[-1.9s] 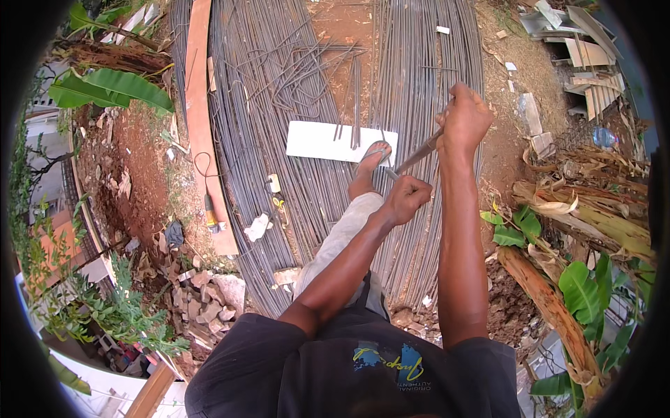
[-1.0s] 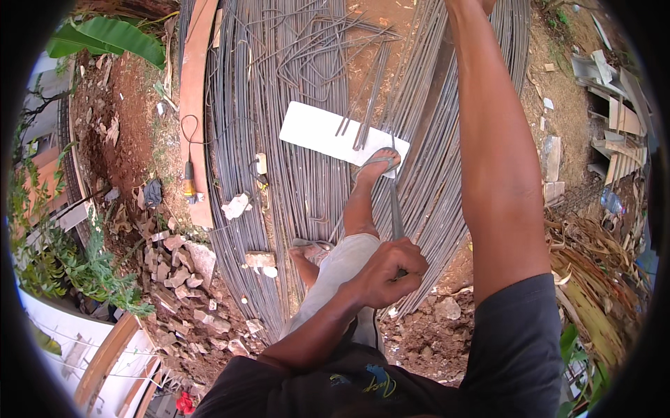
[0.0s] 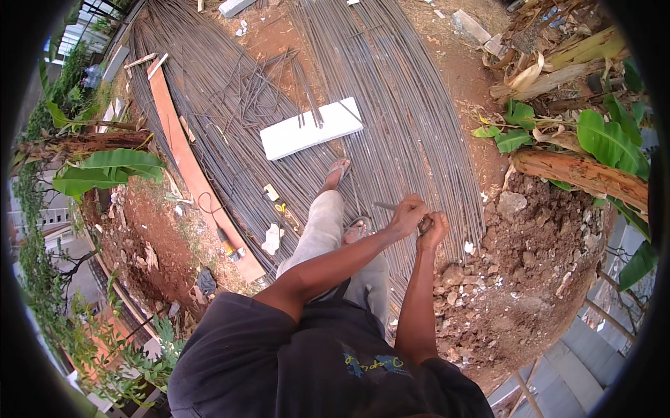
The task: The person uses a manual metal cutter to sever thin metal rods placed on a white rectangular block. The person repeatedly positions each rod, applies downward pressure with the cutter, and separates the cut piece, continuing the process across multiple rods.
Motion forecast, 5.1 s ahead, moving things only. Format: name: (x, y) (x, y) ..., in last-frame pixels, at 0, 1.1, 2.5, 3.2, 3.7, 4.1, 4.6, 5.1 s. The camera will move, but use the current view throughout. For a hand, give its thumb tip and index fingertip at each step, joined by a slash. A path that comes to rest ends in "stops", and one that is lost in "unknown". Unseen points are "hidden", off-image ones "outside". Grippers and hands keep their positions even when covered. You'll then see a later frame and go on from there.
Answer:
grey metal pipe: (396, 208) (407, 159) (396, 184) (400, 189) (407, 191) (408, 180) (411, 196) (408, 171)
rusty notched bending bar: (424, 224) (415, 189) (403, 189) (407, 193) (411, 202) (410, 190) (413, 201) (412, 183)
short thin metal rod: (350, 112) (350, 112) (346, 122) (350, 122) (345, 126) (348, 126) (351, 116) (254, 68)
left hand: (421, 205)/(416, 212) (428, 148)/(425, 150) (350, 141)/(353, 141) (356, 147)/(358, 145) (334, 141)/(337, 144) (334, 141)/(339, 145) (343, 121)/(341, 121) (242, 67)/(245, 68)
right hand: (431, 211)/(433, 220) (427, 204)/(434, 195) (414, 215)/(420, 209) (421, 221)/(426, 216) (429, 224)/(437, 220) (427, 208)/(433, 201) (440, 231)/(445, 227) (436, 203)/(439, 197)

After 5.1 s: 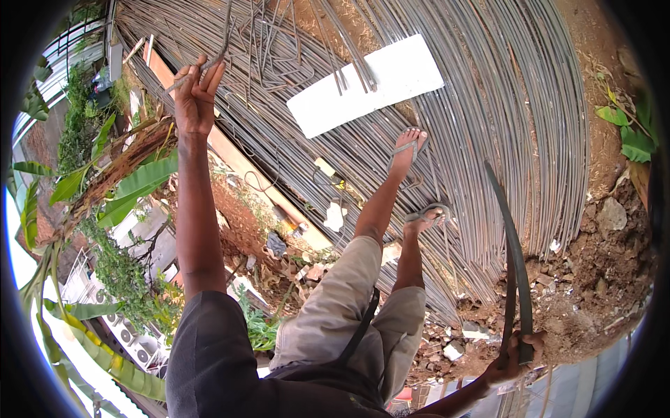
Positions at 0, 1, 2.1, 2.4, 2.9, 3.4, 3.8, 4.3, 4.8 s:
grey metal pipe: (515, 246) (534, 226) (520, 264) (511, 283) (391, 247) (345, 189) (382, 163) (393, 175) (420, 175)
rusty notched bending bar: (511, 277) (521, 252) (513, 301) (502, 311) (493, 311) (462, 296) (461, 287) (441, 265) (445, 262)
short thin metal rod: (328, 52) (345, 58) (423, 91) (426, 77) stops
left hand: (188, 72)/(195, 67) (346, 50)/(349, 58) (434, 131)/(429, 123) (488, 224)/(509, 209) (437, 249)/(432, 255) (388, 189)/(380, 204) (418, 167)/(411, 178) (420, 178)/(417, 187) (438, 185)/(437, 192)
right hand: (517, 344)/(525, 338) (544, 343)/(548, 336) (516, 356)/(525, 359) (493, 342)/(504, 345) (477, 362)/(497, 351) (442, 327)/(438, 321) (423, 324)/(424, 329) (412, 325)/(419, 323) (423, 320)/(429, 320)

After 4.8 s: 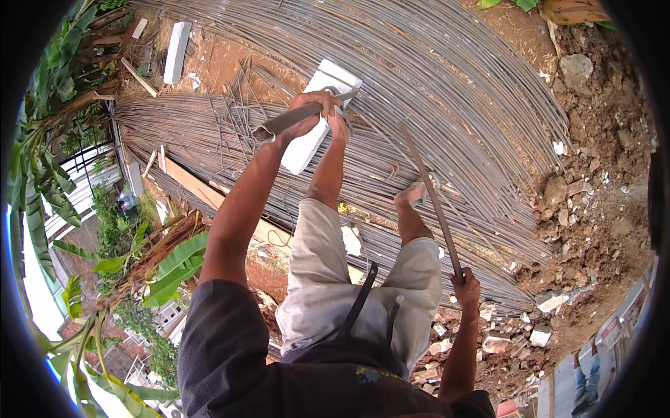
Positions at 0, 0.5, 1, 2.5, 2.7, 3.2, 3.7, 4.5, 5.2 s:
grey metal pipe: (306, 111) (311, 118) (320, 114) (365, 127) (373, 130) (363, 140) (351, 147) (348, 150) (357, 147)
rusty notched bending bar: (437, 207) (441, 190) (445, 187) (431, 155) (433, 163) (432, 159) (424, 161) (437, 175) (428, 165)
left hand: (327, 112)/(325, 115) (324, 117)/(325, 115) (333, 110)/(334, 110) (359, 138)/(368, 128) (384, 143)/(375, 126) (367, 149)/(370, 166) (368, 173)/(359, 186) (367, 164)/(361, 171) (377, 166)/(377, 173)
right hand: (452, 277)/(460, 276) (469, 266)/(475, 266) (481, 262)/(487, 262) (482, 191)/(482, 188) (483, 199)/(484, 196) (476, 188)/(482, 200) (472, 209)/(480, 228) (476, 241)/(478, 231) (489, 248)/(481, 255)

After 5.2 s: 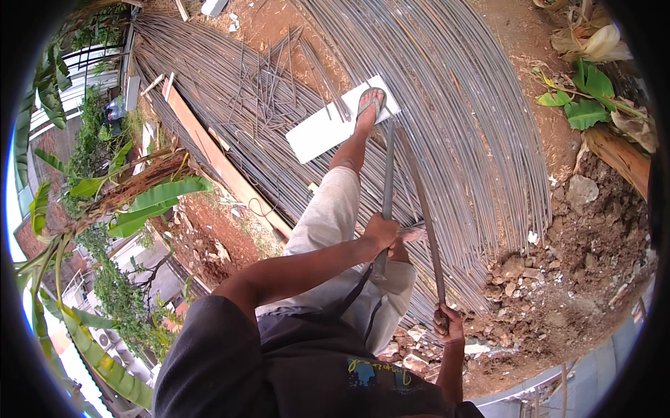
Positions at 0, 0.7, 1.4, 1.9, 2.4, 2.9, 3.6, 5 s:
grey metal pipe: (387, 199) (401, 184) (365, 189) (375, 167) (409, 170) (436, 172) (421, 166) (392, 195)
rusty notched bending bar: (429, 225) (438, 226) (380, 234) (335, 133) (343, 107) (301, 64) (280, 105) (366, 192)
short thin metal rod: (394, 117) (394, 117) (394, 117) (394, 117) (394, 117) (407, 106) stops
left hand: (397, 223)/(394, 227) (416, 201)/(409, 201) (376, 211)/(370, 217) (387, 215)/(389, 222) (434, 224)/(430, 226) (462, 228)/(454, 228) (454, 228)/(443, 226) (400, 207)/(399, 212)
right hand: (446, 305)/(438, 307) (467, 305)/(461, 280) (353, 335)/(371, 346) (271, 262)/(284, 276) (315, 163)/(341, 190) (254, 113)/(271, 133) (218, 136)/(233, 150) (385, 222)/(400, 249)

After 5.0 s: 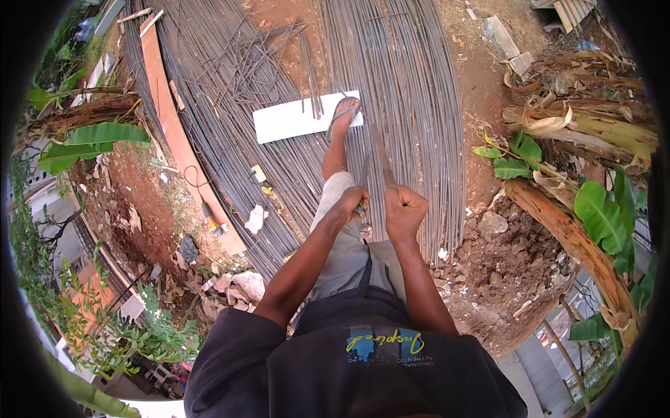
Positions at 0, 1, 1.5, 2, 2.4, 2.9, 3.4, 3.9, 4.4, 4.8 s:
grey metal pipe: (363, 183) (348, 149) (347, 154) (348, 152) (353, 152) (358, 159) (388, 222) (382, 236) (367, 233) (362, 233)
rusty notched bending bar: (385, 165) (403, 152) (397, 158) (392, 163) (414, 195) (439, 226) (409, 240) (391, 233) (378, 223) (376, 226)
short thin metal rod: (367, 121) (368, 118) (370, 119) (363, 120) (390, 119) (390, 119) (390, 119) (390, 119) (390, 119) (375, 142)
left hand: (368, 194)/(366, 197) (350, 146)/(347, 150) (350, 150)/(345, 153) (348, 159)/(344, 159) (354, 165)/(351, 166) (361, 180)/(357, 179) (397, 243)/(392, 241) (377, 269)/(374, 254) (362, 156)/(355, 154) (370, 140)/(369, 133)
right hand: (393, 187)/(401, 206) (418, 177)/(427, 196) (404, 184)/(414, 203) (406, 184)/(416, 203) (450, 214)/(447, 227) (489, 269)/(487, 287) (418, 251)/(413, 264) (383, 253)/(376, 253) (356, 260)/(354, 262) (345, 259)/(345, 261)

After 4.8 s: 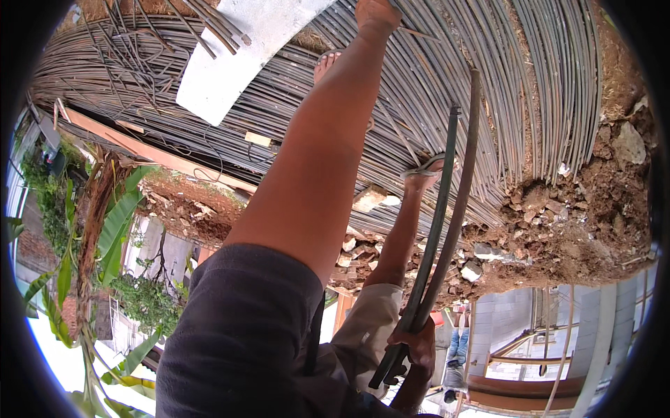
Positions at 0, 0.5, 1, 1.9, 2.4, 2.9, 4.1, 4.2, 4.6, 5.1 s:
grey metal pipe: (433, 238) (442, 224) (431, 223) (430, 228) (437, 231) (431, 254) (156, 282) (146, 269) (145, 248) (141, 246)
rusty notched bending bar: (461, 214) (467, 194) (456, 190) (457, 195) (459, 204) (452, 236) (446, 248) (443, 246) (434, 245) (441, 250)
short thin metal rod: (398, 19) outside hidden hidden hidden hidden hidden hidden hidden hidden
short thin metal rod: (191, 27) (191, 27) (191, 27) (194, 28) (256, 13) (273, 10) (272, 3) stops
left hand: (388, 3)/outside (388, 2)/outside (160, 103)/(165, 95) (200, 34)/(203, 30) (335, 60)/(332, 53) (348, 61)/(339, 56) (193, 245)/(179, 255) (182, 229)/(166, 240) (187, 197)/(163, 211) (202, 190)/(177, 202)
right hand: (393, 338)/(402, 317) (405, 333)/(413, 315) (399, 320)/(406, 306) (392, 320)/(403, 303) (403, 323)/(415, 302) (411, 314)/(413, 296) (423, 286)/(421, 279) (420, 285)/(419, 280) (410, 283)/(409, 281) (419, 284)/(415, 279)

